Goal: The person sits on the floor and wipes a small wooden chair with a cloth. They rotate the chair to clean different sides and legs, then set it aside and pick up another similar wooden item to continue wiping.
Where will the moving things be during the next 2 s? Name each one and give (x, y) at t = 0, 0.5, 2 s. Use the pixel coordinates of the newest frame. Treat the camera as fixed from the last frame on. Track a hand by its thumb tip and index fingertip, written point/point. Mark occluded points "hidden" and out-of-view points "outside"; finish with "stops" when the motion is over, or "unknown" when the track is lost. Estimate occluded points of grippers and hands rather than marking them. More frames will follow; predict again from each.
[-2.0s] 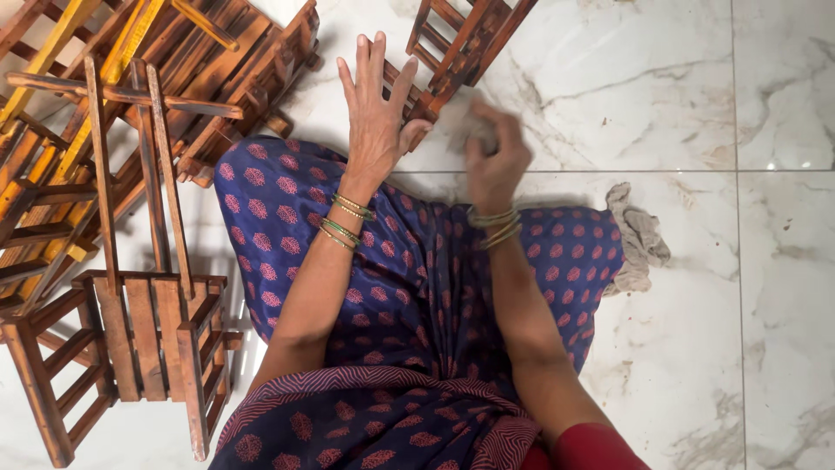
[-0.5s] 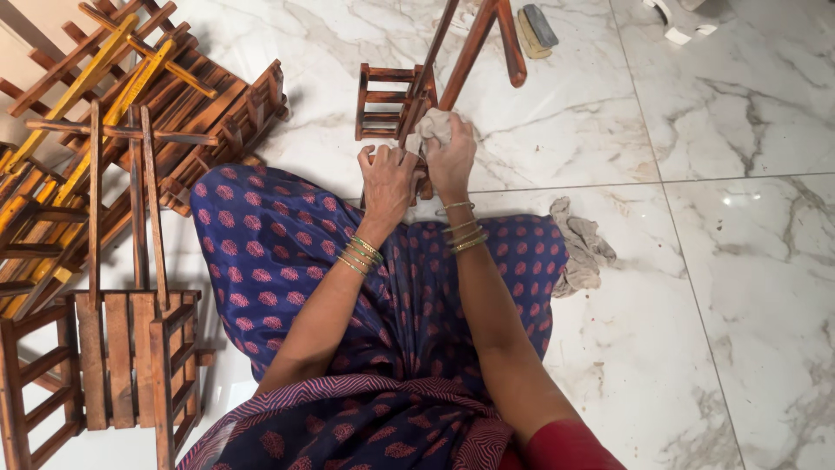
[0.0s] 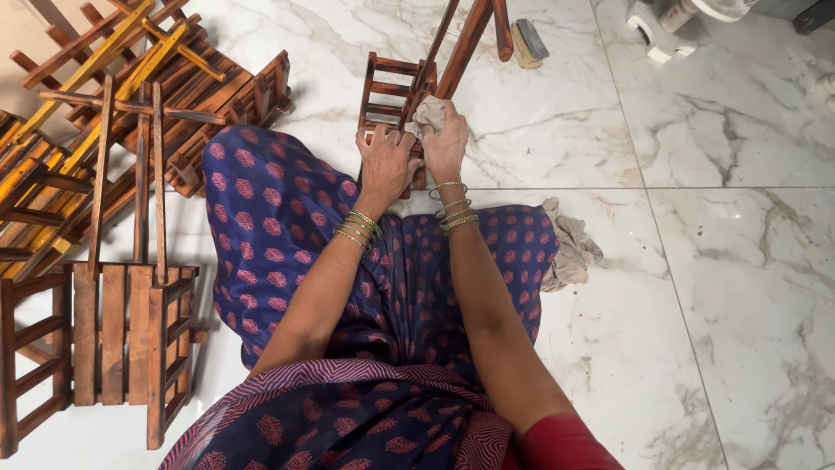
grey wiping cloth: (429, 114) (433, 113) (518, 60)
left hand: (423, 161)/(412, 140) (420, 145)/(411, 143) (453, 158)/(449, 122)
right hand: (425, 122)/(435, 102) (428, 119)/(437, 101) (518, 58)/(518, 51)

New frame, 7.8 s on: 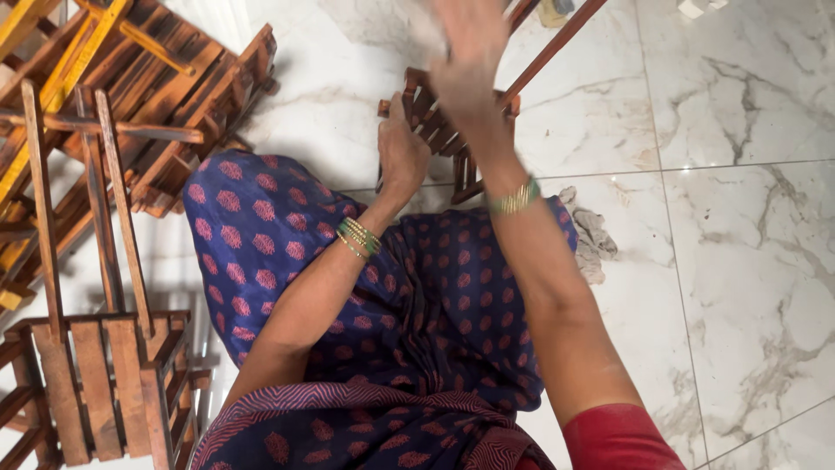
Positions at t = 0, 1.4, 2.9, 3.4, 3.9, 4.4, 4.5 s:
small slatted wooden cart-like chair: (434, 115) (468, 110) (428, 94) (437, 84) (444, 81) (442, 89) (444, 89)
grey wiping cloth: hidden (564, 75) (448, 83) (474, 95) (433, 128) (444, 139) (447, 141)
left hand: (409, 135)/(399, 92) (425, 128)/(399, 66) (406, 124)/(379, 76) (413, 126)/(377, 76) (414, 123)/(379, 72) (414, 129)/(381, 80) (413, 127)/(379, 80)
right hand: (437, 66)/(423, 27) (553, 102)/(564, 71) (432, 110)/(443, 88) (456, 115)/(481, 98) (402, 148)/(418, 151) (397, 155)/(408, 135) (399, 169)/(416, 145)

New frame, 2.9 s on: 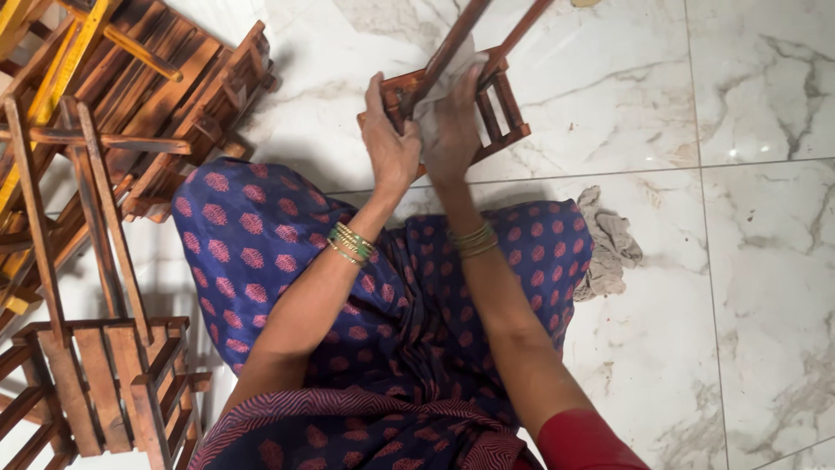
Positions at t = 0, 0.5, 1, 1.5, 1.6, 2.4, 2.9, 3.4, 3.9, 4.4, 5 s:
small slatted wooden cart-like chair: (428, 94) (437, 83) (444, 81) (442, 89) (445, 89) (441, 96) (433, 97) (440, 94) (445, 94) (439, 108) (454, 150)
grey wiping cloth: (450, 81) (480, 94) (441, 125) (452, 137) (454, 139) (473, 157) (456, 113) (434, 143) (442, 134) (423, 168) (423, 168)
left hand: (406, 126)/(375, 75) (412, 128)/(372, 76) (412, 126)/(373, 72) (413, 132)/(376, 80) (411, 130)/(375, 80) (409, 133)/(374, 78) (407, 131)/(372, 76) (405, 133)/(370, 75) (404, 129)/(373, 79) (403, 135)/(368, 81) (506, 294)/(485, 246)
right hand: (434, 110)/(446, 87) (460, 115)/(488, 97) (407, 146)/(424, 148) (401, 154)/(413, 132) (404, 168)/(423, 142) (471, 145)/(495, 136) (442, 130)/(462, 106) (421, 143)/(436, 125) (430, 140)/(439, 116) (447, 216)/(462, 184) outside

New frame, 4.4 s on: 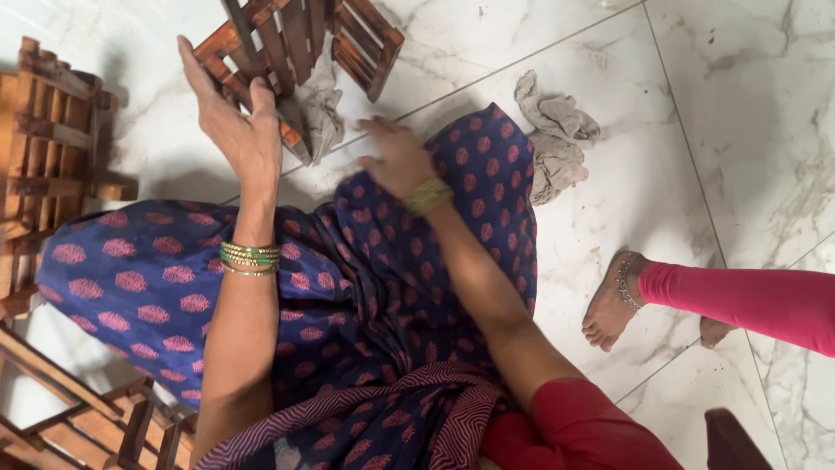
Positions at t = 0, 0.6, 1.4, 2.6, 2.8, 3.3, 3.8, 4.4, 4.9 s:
small slatted wooden cart-like chair: (280, 42) (273, 95) (302, 46) (305, 30) (302, 28) (303, 40) (311, 41) stops
grey wiping cloth: (320, 107) (320, 107) (321, 101) (318, 10) (315, 8) (341, 8) outside outside outside
left hand: (258, 90)/(178, 41) (421, 227)/(355, 192) (281, 88)/(193, 7) (267, 74)/(196, 8) (262, 72)/(194, 7) (266, 77)/(197, 8) (264, 77)/(191, 7) (274, 79)/(203, 12) (273, 78)/(201, 12)
right hand: (358, 159)/(359, 117) outside/(816, 271) (308, 138)/(282, 109) (305, 20)/outside (302, 15)/outside (344, 1)/outside outside outside outside

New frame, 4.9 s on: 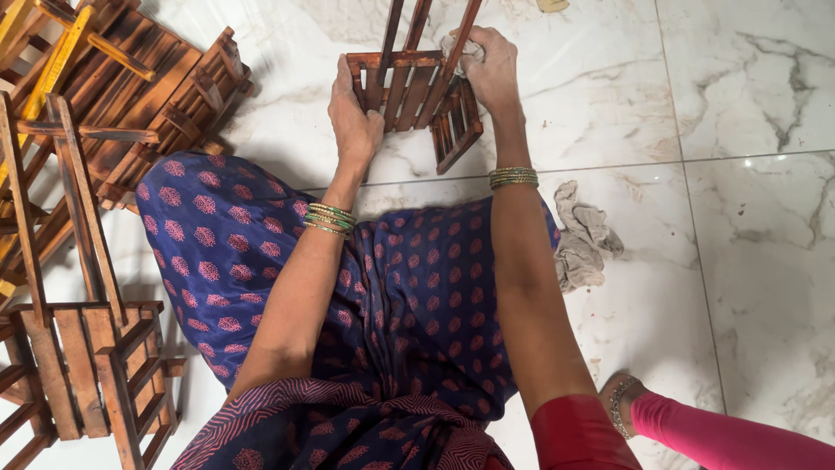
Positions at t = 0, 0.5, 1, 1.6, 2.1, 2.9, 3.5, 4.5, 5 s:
grey wiping cloth: (463, 51) (475, 58) (475, 84) (514, 129) (506, 121) (409, 69) (401, 146) (410, 135) (403, 154)
right hand: (465, 56)/(455, 30) (472, 61)/(469, 39) (477, 80)/(482, 63) (524, 114)/(520, 105) (502, 110)/(508, 105) (415, 84)/(401, 48) (396, 151)/(396, 127) (385, 151)/(388, 124) (372, 172)/(375, 153)

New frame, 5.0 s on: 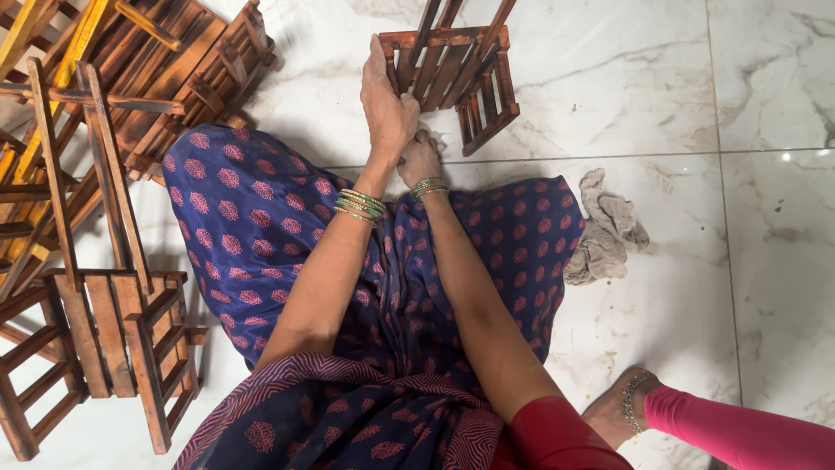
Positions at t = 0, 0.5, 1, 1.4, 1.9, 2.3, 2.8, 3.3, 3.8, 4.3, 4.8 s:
grey wiping cloth: (428, 138) (435, 130) (435, 130) (434, 130) (411, 95) (420, 101) (472, 31) (433, 37) (433, 71) (454, 58) (444, 59)
left hand: (400, 99)/(370, 32) (399, 96)/(369, 32) (400, 96)/(369, 30) (401, 91)/(369, 29) (389, 51)/(369, 24) (400, 70)/(372, 26) (398, 75)/(371, 26) stops
right hand: (396, 156)/(399, 136) (403, 162)/(398, 126) (403, 161)/(398, 128) (403, 159)/(399, 124) (408, 102)/(406, 69) (414, 110)/(414, 84) (473, 47)/(484, 10) (439, 46)/(432, 27) (432, 88)/(440, 67) (463, 81)/(465, 47) (447, 76)/(448, 21)

